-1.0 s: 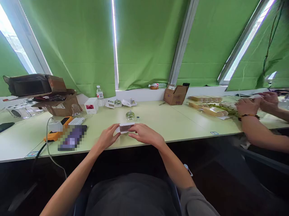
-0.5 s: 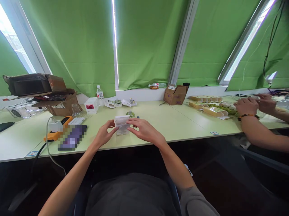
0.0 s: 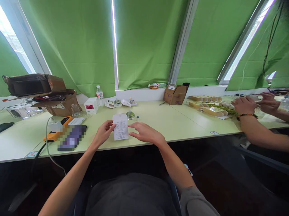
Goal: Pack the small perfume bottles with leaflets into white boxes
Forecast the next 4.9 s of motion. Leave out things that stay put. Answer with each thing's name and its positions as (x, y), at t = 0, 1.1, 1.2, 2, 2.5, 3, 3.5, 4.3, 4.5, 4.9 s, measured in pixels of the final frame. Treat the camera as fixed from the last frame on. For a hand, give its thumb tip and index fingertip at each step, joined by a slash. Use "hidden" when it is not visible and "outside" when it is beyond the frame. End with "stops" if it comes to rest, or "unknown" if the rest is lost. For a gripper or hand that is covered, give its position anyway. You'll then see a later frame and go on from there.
small white carton box: (121, 127) (120, 128) (120, 128) (115, 125) (113, 124) stops
left hand: (115, 125)/(115, 123) (119, 132)/(117, 125) (120, 134)/(118, 126) (115, 133)/(114, 127) (115, 127)/(114, 124) (116, 130)/(111, 137) (117, 131)/(113, 137) stops
right hand: (130, 134)/(128, 127) (127, 143)/(124, 132) (127, 142)/(123, 132) (128, 140)/(126, 132) (133, 127)/(132, 124) (141, 119)/(139, 118) (140, 124)/(137, 119) (140, 123)/(137, 122) stops

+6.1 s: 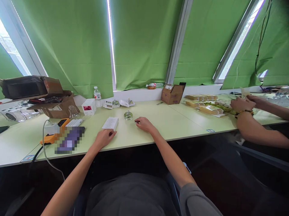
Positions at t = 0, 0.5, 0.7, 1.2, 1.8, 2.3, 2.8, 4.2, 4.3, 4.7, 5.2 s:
right hand: (138, 124)/(135, 123) (137, 125)/(136, 125) (138, 125)/(135, 125) (138, 125)/(135, 124) (138, 124)/(136, 123) (141, 123)/(137, 121) (141, 122)/(139, 119) (136, 121)/(133, 119) (135, 121)/(133, 118) (131, 115)/(133, 109) (130, 117)/(130, 114)

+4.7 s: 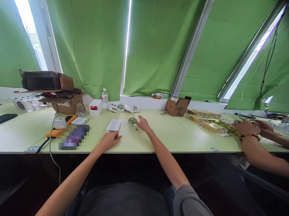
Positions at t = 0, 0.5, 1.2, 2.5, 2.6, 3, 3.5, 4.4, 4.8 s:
round glass perfume bottle: (132, 122) (131, 122) (129, 128) (127, 133) (127, 133) (127, 132) (127, 133) stops
small spray pump nozzle: (136, 129) hidden hidden (136, 128) (135, 128) (131, 126) (131, 126) (129, 128) (129, 128)
left hand: (121, 136)/(117, 139) (121, 137)/(116, 141) (122, 137)/(117, 140) (124, 135)/(123, 130) (124, 135)/(123, 131) (124, 135)/(123, 130) (124, 136)/(124, 130) stops
right hand: (135, 121)/(138, 116) (134, 123)/(134, 119) (133, 129)/(133, 125) (138, 130)/(136, 131) (137, 130)/(136, 130) (132, 127)/(131, 126) (133, 127)/(132, 126) (131, 129)/(128, 127) (131, 129)/(129, 127)

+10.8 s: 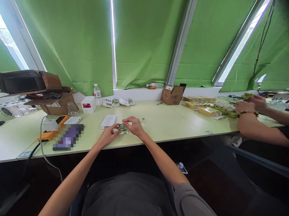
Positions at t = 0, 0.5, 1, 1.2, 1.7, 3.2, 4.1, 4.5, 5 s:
right hand: (124, 123)/(123, 123) (124, 122)/(123, 124) (123, 122)/(124, 124) (123, 122)/(125, 124) (123, 122)/(124, 123) (124, 122)/(124, 123) (125, 121)/(123, 122) (125, 120)/(123, 121) (143, 111)/(141, 112)

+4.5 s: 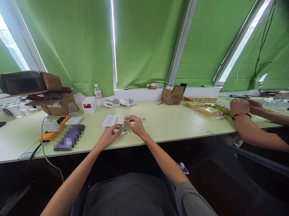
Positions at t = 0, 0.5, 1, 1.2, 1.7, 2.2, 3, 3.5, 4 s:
small silver bottle cap: (144, 119) (144, 119) (144, 120) (144, 120) (132, 117) (126, 119) (125, 122) stops
right hand: (126, 120)/(124, 121) (144, 111)/(142, 112) (145, 122)/(141, 119) (144, 121)/(141, 119) (132, 118)/(132, 115) (127, 120)/(127, 116) (126, 123)/(124, 121) stops

